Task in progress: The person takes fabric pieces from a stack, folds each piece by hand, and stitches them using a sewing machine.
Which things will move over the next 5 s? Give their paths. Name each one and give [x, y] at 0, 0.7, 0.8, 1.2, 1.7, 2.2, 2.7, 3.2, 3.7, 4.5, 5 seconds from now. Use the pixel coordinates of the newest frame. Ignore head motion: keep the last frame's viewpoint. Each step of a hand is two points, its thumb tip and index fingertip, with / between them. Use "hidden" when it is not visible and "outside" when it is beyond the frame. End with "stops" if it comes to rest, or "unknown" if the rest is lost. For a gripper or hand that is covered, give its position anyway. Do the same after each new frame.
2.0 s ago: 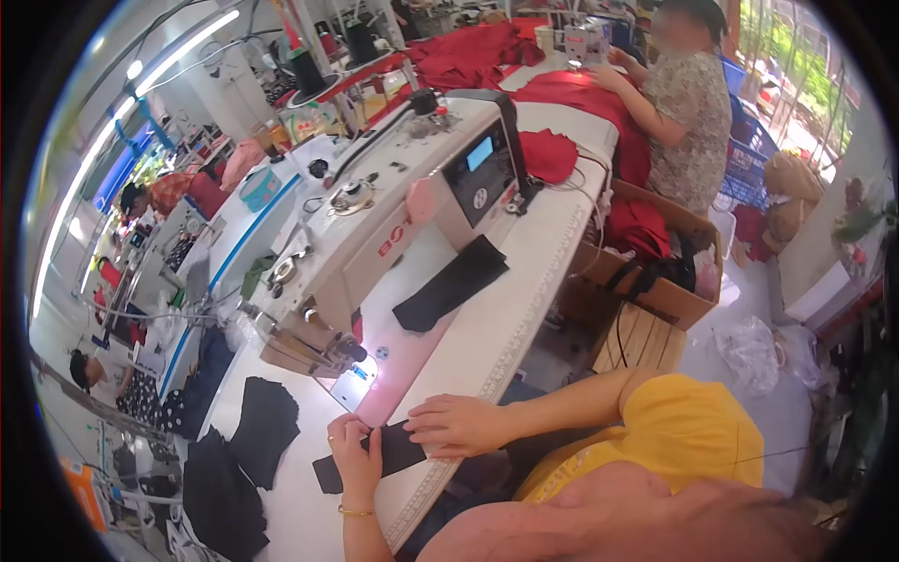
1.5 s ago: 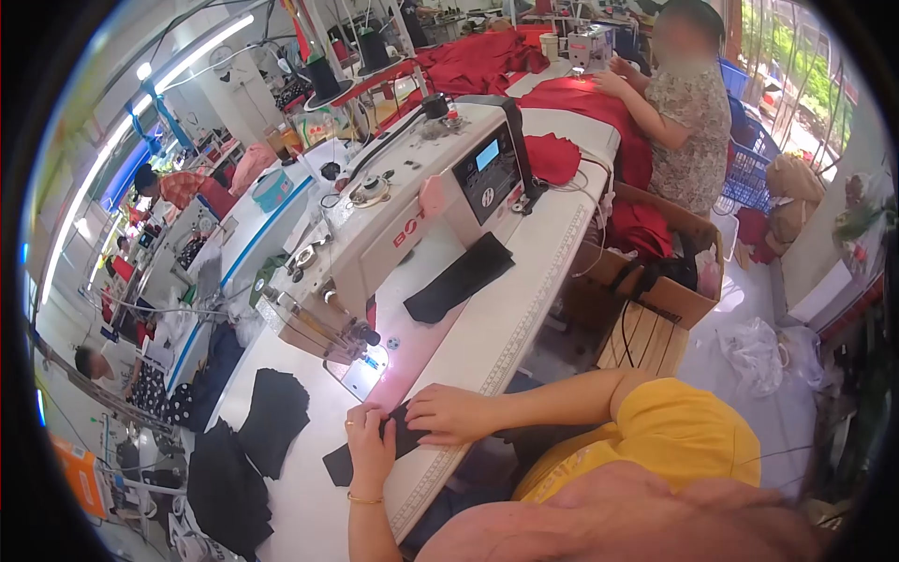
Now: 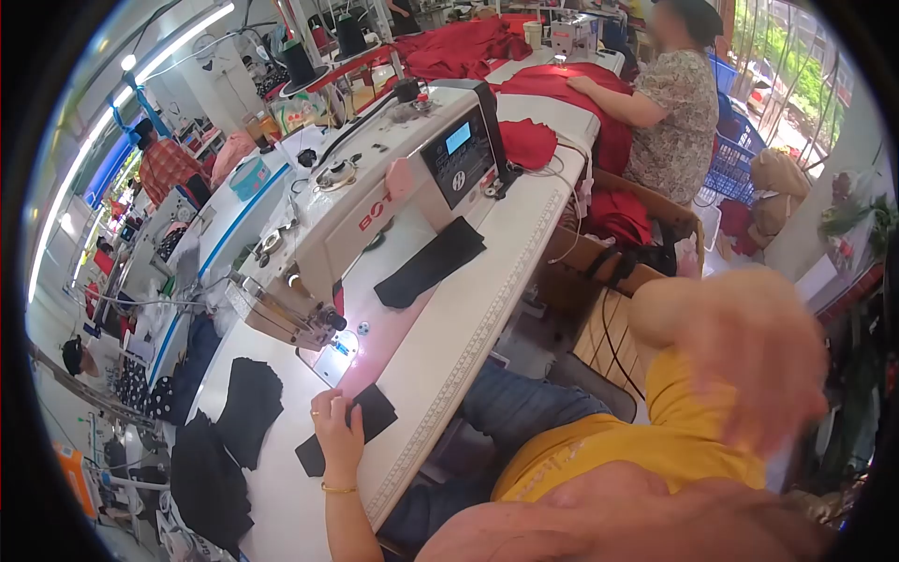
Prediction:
black fabric piece: [346, 430] [333, 415] [335, 413] [336, 410] [333, 407] [334, 407] [334, 405] [333, 402] [310, 390] [426, 264] [431, 269]
black fabric piece: [250, 409] [250, 409] [250, 409] [250, 409] [250, 409] [250, 409] [250, 409] [250, 409] [250, 409] [277, 408] [324, 410]
left hand: [355, 409]/[349, 405] [347, 389]/[339, 382] [351, 386]/[345, 378] [345, 375]/[336, 367] [355, 384]/[346, 379] [353, 382]/[348, 381] [355, 380]/[350, 370] [351, 388]/[353, 375] [300, 381]/[295, 376] [300, 406]/[298, 399] [338, 418]/[339, 417]
right hand: [798, 412]/[760, 441] [376, 384]/[357, 382] [376, 373]/[360, 371] [375, 357]/[356, 355] [375, 364]/[361, 365] [380, 368]/[364, 366] [382, 363]/[362, 362] [377, 359]/[359, 361] [355, 391]/[325, 395] [426, 290]/[408, 283] [377, 416]/[337, 407]

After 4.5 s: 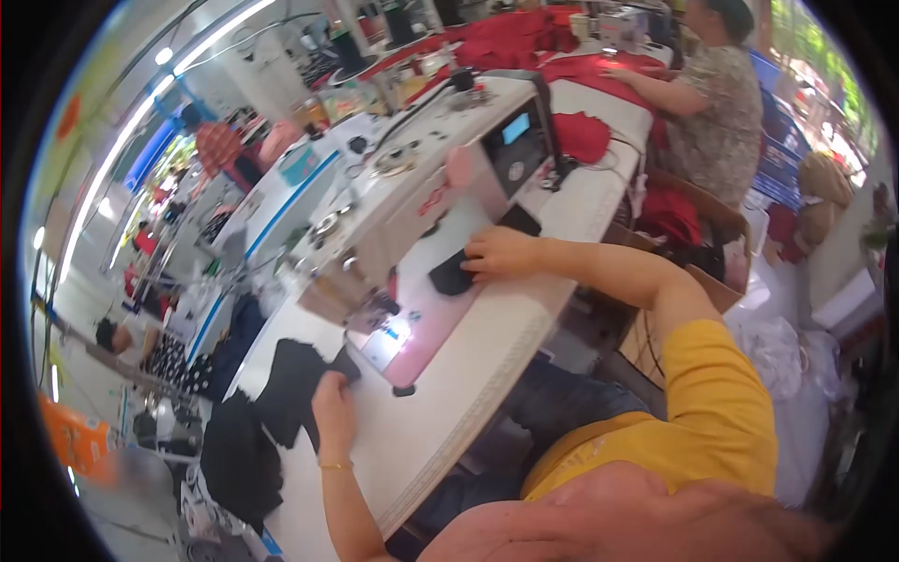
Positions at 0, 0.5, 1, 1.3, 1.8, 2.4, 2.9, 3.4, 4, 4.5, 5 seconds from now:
black fabric piece: [320, 389] [369, 394] [370, 385] [379, 388] [382, 388] [382, 387] [364, 375] [360, 374] [386, 420] [374, 384] [374, 384]
left hand: [345, 388]/[343, 381] [383, 402]/[384, 401] [382, 358]/[378, 355] [392, 353]/[390, 354] [390, 351]/[385, 355] [392, 347]/[387, 349] [383, 361]/[388, 348] [348, 396]/[355, 377] [395, 384]/[384, 407] [384, 355]/[377, 351] [393, 358]/[390, 354]
right hand: [480, 279]/[463, 271] [423, 403]/[384, 391] [427, 373]/[400, 364] [434, 367]/[407, 357] [427, 360]/[405, 349] [426, 358]/[406, 346] [422, 351]/[403, 345] [422, 344]/[410, 338] [425, 342]/[414, 339] [427, 342]/[414, 341] [431, 350]/[411, 349]

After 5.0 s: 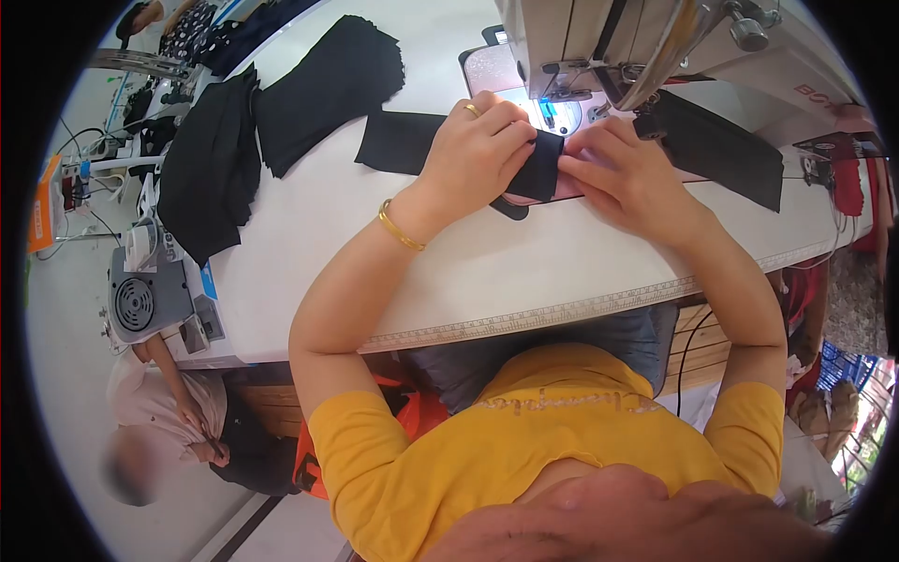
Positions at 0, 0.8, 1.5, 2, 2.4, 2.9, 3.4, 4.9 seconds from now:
black fabric piece: [461, 152] [463, 157] [464, 160] [465, 156] [463, 156] [469, 151] [467, 152] [446, 129]
left hand: [526, 149]/[530, 142] [531, 161]/[529, 148] [533, 161]/[534, 146] [536, 160]/[527, 146] [541, 178]/[537, 164] [543, 175]/[540, 169] [538, 178]/[547, 165] [351, 109]/[345, 94]
right hand: [585, 183]/[567, 163] [594, 164]/[572, 146] [605, 151]/[578, 129] [596, 169]/[577, 148] [592, 176]/[578, 151] [557, 191]/[564, 174] [592, 181]/[592, 170] [433, 158]/[416, 137]

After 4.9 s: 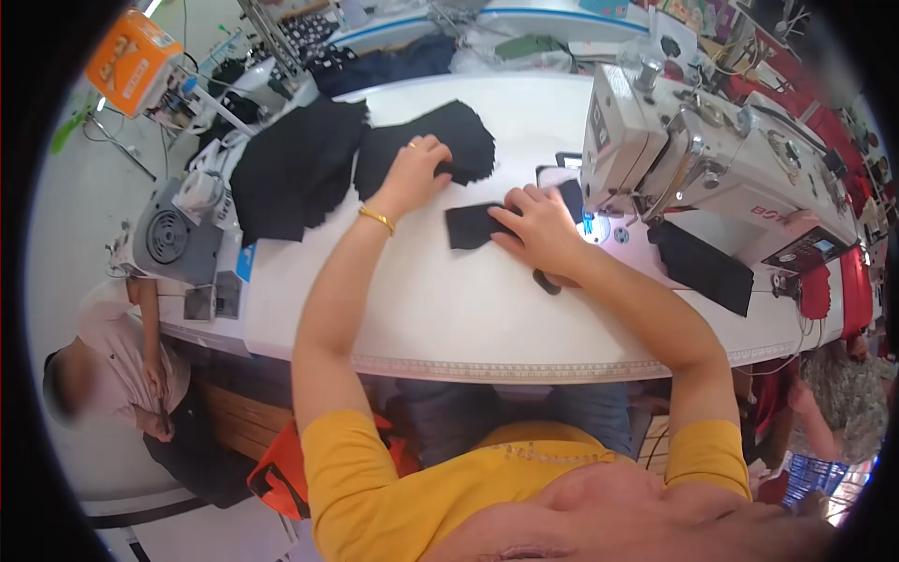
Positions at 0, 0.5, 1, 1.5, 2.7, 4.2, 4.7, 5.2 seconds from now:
black fabric piece: [514, 218] [709, 266] stops
black fabric piece: [426, 152] [489, 220] [517, 244] [523, 237] [529, 235] [509, 290] [534, 243] [530, 243]
left hand: [445, 177]/[446, 163] [514, 238]/[525, 232] [530, 271]/[547, 264] [568, 246]/[563, 234] [579, 231]/[564, 222] [499, 321]/[513, 293] [561, 250]/[574, 236] [565, 247]/[572, 236]
right hand: [501, 236]/[494, 215] [705, 269]/[706, 244] [579, 304]/[573, 258] [587, 292]/[583, 273] [596, 278]/[592, 260] [597, 278]/[597, 267] [617, 261]/[613, 249] [609, 274]/[604, 259]

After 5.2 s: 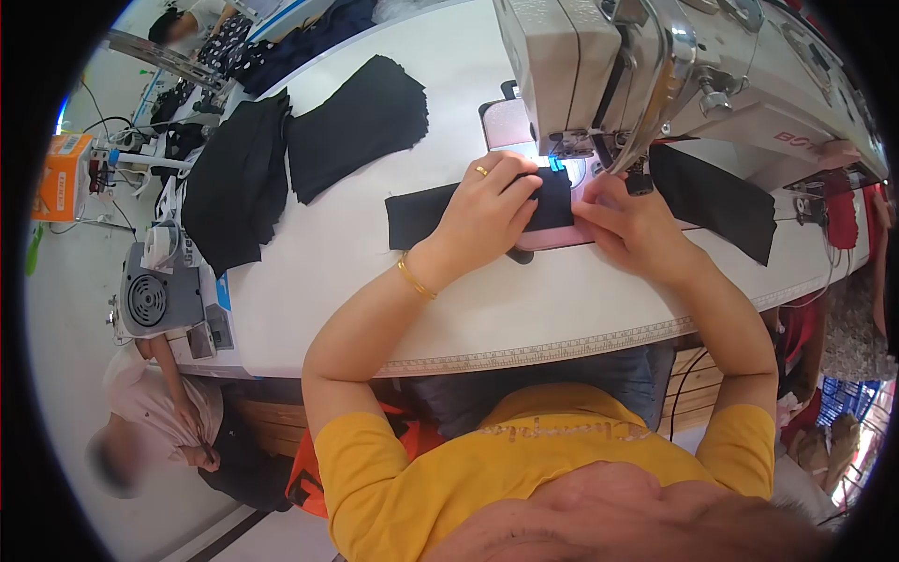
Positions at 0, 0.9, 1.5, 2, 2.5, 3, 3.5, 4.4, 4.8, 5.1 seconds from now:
black fabric piece: [480, 209] [480, 215] [477, 199] [460, 166] [693, 216] [714, 201] stops
black fabric piece: [355, 126] [355, 126] [355, 126] [344, 138] [365, 159] [466, 230] [481, 210] [480, 201] [478, 195] [472, 182]
left hand: [529, 202]/[534, 188] [532, 225]/[551, 208] [522, 205]/[550, 196] [406, 128]/[399, 112] [412, 156]/[411, 146] [504, 279]/[508, 271] [531, 214]/[521, 195] [534, 179]/[522, 173] [523, 179]/[515, 171] [541, 209]/[550, 201]
right hand: [592, 224]/[580, 209] [592, 235]/[576, 217] [603, 222]/[574, 201] [473, 195]/[433, 177] [678, 254]/[665, 239] [568, 273]/[541, 238] [575, 251]/[561, 239] [567, 208]/[560, 196] [573, 214]/[566, 200] [577, 220]/[565, 202]

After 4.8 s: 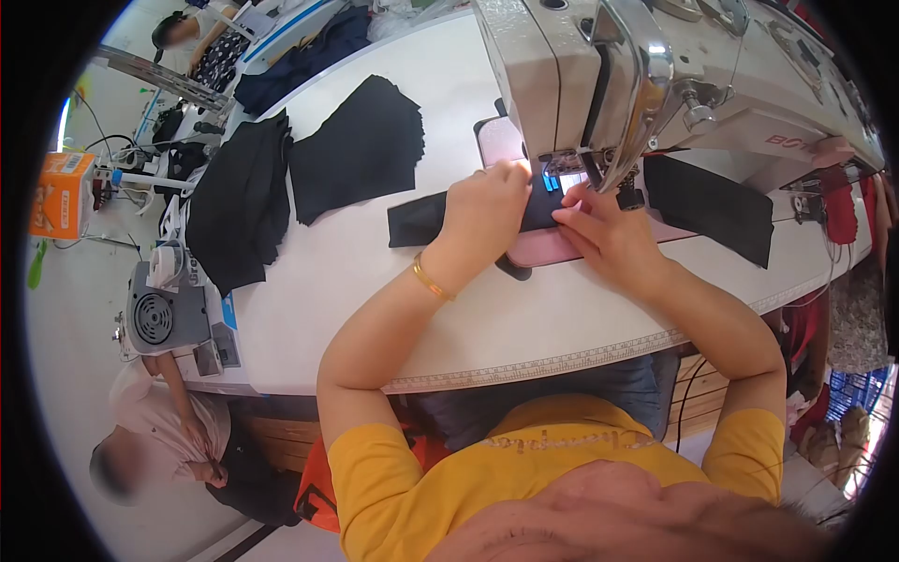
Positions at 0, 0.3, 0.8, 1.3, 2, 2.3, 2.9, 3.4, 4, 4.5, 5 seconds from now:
black fabric piece: [475, 214] [468, 202] [445, 192] [476, 286] [489, 250] [484, 232] [485, 246] [480, 239] [473, 223] [453, 196] [473, 236]
left hand: [519, 196]/[511, 188] [537, 225]/[546, 217] [511, 182]/[512, 178] [516, 253]/[518, 244] [503, 264]/[519, 247] [524, 239]/[527, 223] [536, 252]/[533, 246] [534, 253]/[547, 234] [521, 239]/[546, 229] [506, 215]/[528, 197] [373, 186]/[370, 182]
right hand: [570, 228]/[561, 215] [573, 234]/[560, 217] [692, 225]/[692, 185] [622, 320]/[643, 263] [567, 226]/[556, 200] [605, 213]/[590, 193] [594, 234]/[579, 223] [592, 259]/[574, 246] [589, 253]/[570, 235] [584, 243]/[557, 226] [472, 258]/[445, 248]

